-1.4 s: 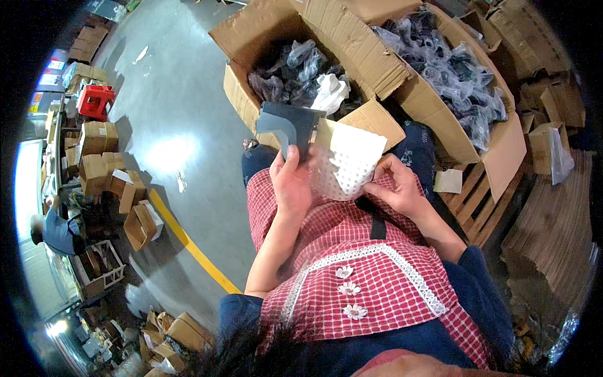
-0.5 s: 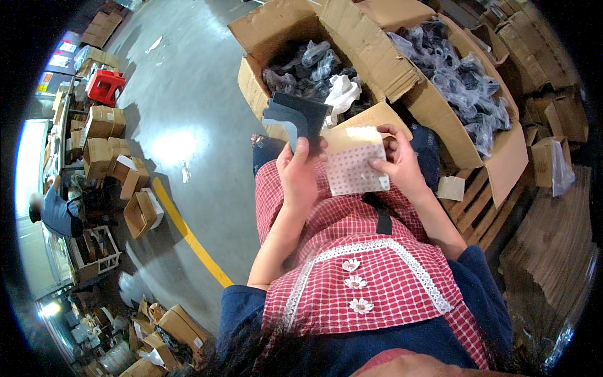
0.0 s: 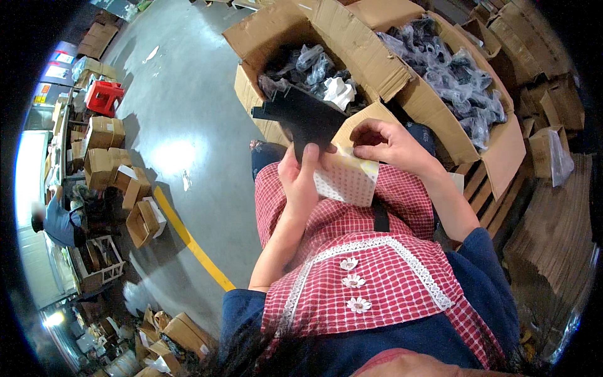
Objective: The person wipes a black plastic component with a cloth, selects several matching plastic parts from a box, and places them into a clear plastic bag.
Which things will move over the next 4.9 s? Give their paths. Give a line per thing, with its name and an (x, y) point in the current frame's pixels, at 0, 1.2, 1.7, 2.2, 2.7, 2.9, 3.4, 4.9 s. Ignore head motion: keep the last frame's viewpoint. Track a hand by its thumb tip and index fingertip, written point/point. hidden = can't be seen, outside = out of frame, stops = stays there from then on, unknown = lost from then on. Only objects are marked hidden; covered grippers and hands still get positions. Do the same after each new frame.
bunch of black plastic brackets: (303, 117) (324, 125) (327, 126) (334, 131) (325, 126) (328, 128) (333, 130) (313, 129)
sheet of small round stickers: (347, 176) (354, 188) (353, 189) (355, 197) (353, 190) (355, 191) (355, 193) (347, 184)
left hand: (312, 144)/(321, 141) (331, 153)/(333, 150) (333, 153)/(334, 150) (338, 154)/(344, 161) (330, 152)/(335, 151) (333, 154)/(336, 152) (337, 154)/(341, 156) (320, 156)/(324, 150)
right hand: (360, 150)/(357, 139) (368, 166)/(366, 160) (365, 170)/(365, 162) (365, 144)/(362, 133) (371, 159)/(375, 153) (365, 173)/(366, 165) (363, 163)/(365, 152) (365, 171)/(363, 162)

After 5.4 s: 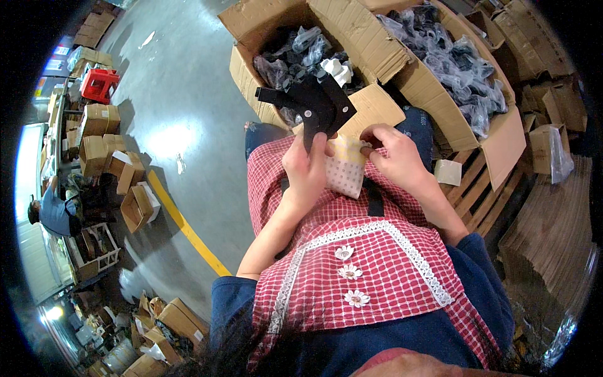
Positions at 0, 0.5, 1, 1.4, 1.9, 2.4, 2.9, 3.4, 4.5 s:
bunch of black plastic brackets: (316, 106) (318, 105) (325, 108) (333, 115) (339, 118) (350, 129) (357, 130) (359, 133) (356, 136)
sheet of small round stickers: (345, 167) (346, 170) (351, 174) (355, 181) (352, 184) (354, 187) stops
left hand: (320, 136)/(326, 130) (322, 136)/(325, 131) (326, 135)/(333, 135) (330, 138)/(337, 134) (333, 139)/(334, 132) (343, 142)/(346, 144) (347, 148)/(350, 147) (350, 149)/(352, 152) (349, 148)/(350, 154)
right hand: (367, 148)/(368, 137) (371, 151)/(371, 143) (367, 130)/(374, 99) (355, 117)/(377, 71) (370, 130)/(387, 90) (370, 134)/(363, 112) (372, 123)/(386, 81) (369, 128)/(378, 90) (371, 142)/(369, 133)

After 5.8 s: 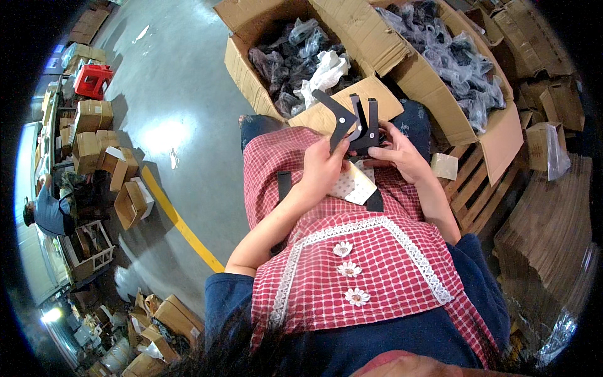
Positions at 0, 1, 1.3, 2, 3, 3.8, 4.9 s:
bunch of black plastic brackets: (354, 126) (365, 144) (363, 142) (394, 123) (389, 128) (356, 131) (378, 133)
sheet of small round stickers: (352, 184) (359, 186) (358, 188) (370, 138) (447, 66) stops
left hand: (347, 141)/(348, 144) (362, 161)/(353, 166) (361, 169)/(355, 166) (352, 151)/(371, 138) (365, 108)/(390, 129) (367, 134)/(366, 125) (373, 142)/(359, 121)
right hand: (373, 145)/(373, 122) (365, 121)/(358, 120) (353, 122)/(346, 117) (398, 110)/(389, 104) (399, 110)/(385, 84) (384, 142)/(384, 126) (389, 127)/(393, 111)

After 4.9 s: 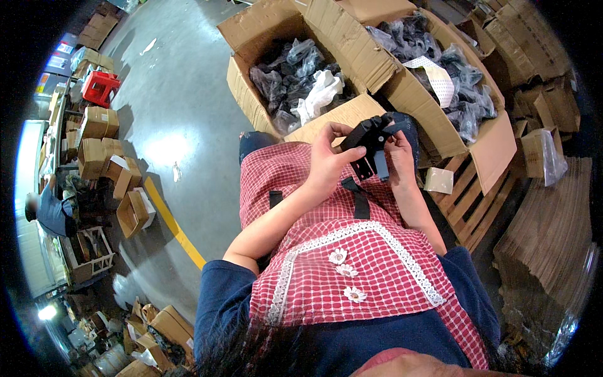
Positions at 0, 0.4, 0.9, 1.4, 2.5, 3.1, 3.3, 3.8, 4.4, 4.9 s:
bunch of black plastic brackets: (368, 143) (377, 147) (375, 151) (385, 153) (361, 172) (363, 176) (364, 175) (365, 172) (359, 173) (368, 170)
left hand: (362, 150)/(350, 132) (367, 158)/(358, 137) (361, 157)/(355, 137) (363, 157)/(360, 139) (351, 147)/(368, 155) (351, 149)/(368, 162) (351, 147)/(366, 160) (359, 162)/(367, 163) (360, 160)/(362, 157) (343, 139)/(363, 157)
right hand: (379, 138)/(382, 123) (388, 142)/(381, 130) (391, 143)/(379, 126) (405, 148)/(392, 138) (370, 165)/(367, 152) (371, 153)/(369, 143) (381, 147)/(376, 135) (378, 165)/(373, 154) (378, 176)/(373, 167) (391, 177)/(378, 164)

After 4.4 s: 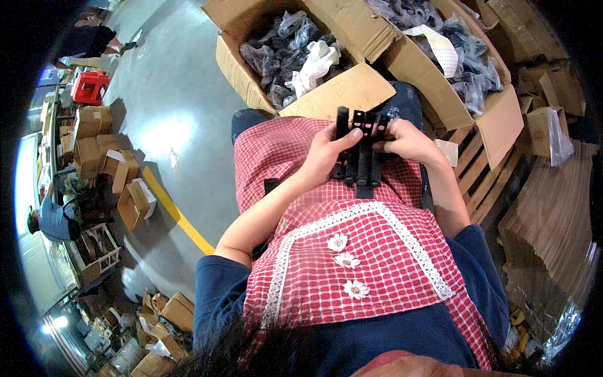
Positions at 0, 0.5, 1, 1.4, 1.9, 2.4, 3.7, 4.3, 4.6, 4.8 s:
bunch of black plastic brackets: (360, 146) (369, 143) (363, 133) (362, 135) (360, 131) (335, 116) (347, 148) (347, 152) (348, 149) (342, 139)
single black plastic bracket: hidden hidden hidden (381, 132) (381, 132) (412, 123) (421, 156) (401, 125) (397, 131) (407, 116)
left hand: (360, 132)/(363, 129) (341, 110)/(363, 129) (351, 121)/(367, 125) (347, 119)/(356, 115) (343, 119)/(349, 116) (339, 120)/(327, 104) (330, 107)/(354, 128) (337, 114)/(366, 137) (341, 118)/(358, 135) (339, 114)/(352, 126)
right hand: (381, 149)/(375, 140) (395, 150)/(380, 136) (383, 130)/(378, 119) (387, 123)/(387, 117) (389, 125)/(382, 112) (415, 121)/(405, 107) (370, 163)/(393, 170) (354, 139)/(372, 149) (346, 127)/(364, 140) (358, 97)/(371, 118)

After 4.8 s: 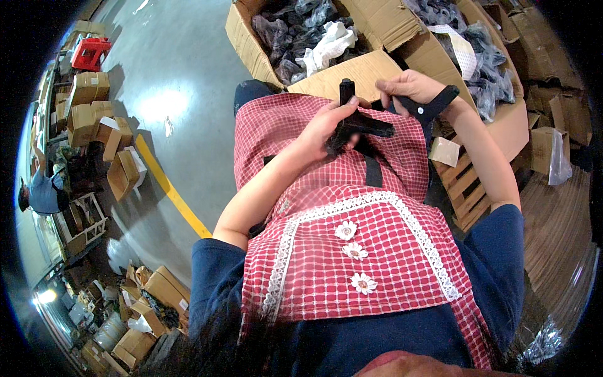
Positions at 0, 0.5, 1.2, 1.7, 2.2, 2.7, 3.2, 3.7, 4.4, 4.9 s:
bunch of black plastic brackets: (354, 123) (353, 119) (354, 109) (350, 106) (350, 107) (350, 105) (348, 104) (324, 99) (352, 121) (347, 113)
single black plastic bracket: (425, 109) (403, 117) (406, 103) (408, 117) (410, 133) (411, 146) (410, 145) (405, 131) (395, 106) (397, 114)
left hand: (355, 96)/(366, 111) (333, 82)/(372, 110) (334, 81)/(368, 96) (316, 76)/(357, 81) (316, 77)/(364, 91) (317, 78)/(359, 85) (320, 79)/(351, 83) (309, 76)/(337, 82) (334, 85)/(370, 113) (329, 82)/(365, 101)
right hand: (377, 81)/(387, 105) (387, 55)/(378, 69) (402, 70)/(401, 70) (390, 85)/(386, 84) (405, 86)/(393, 73) (401, 96)/(390, 98) (386, 100)/(391, 114) (405, 92)/(419, 91) (376, 70)/(377, 75) (403, 52)/(387, 59)

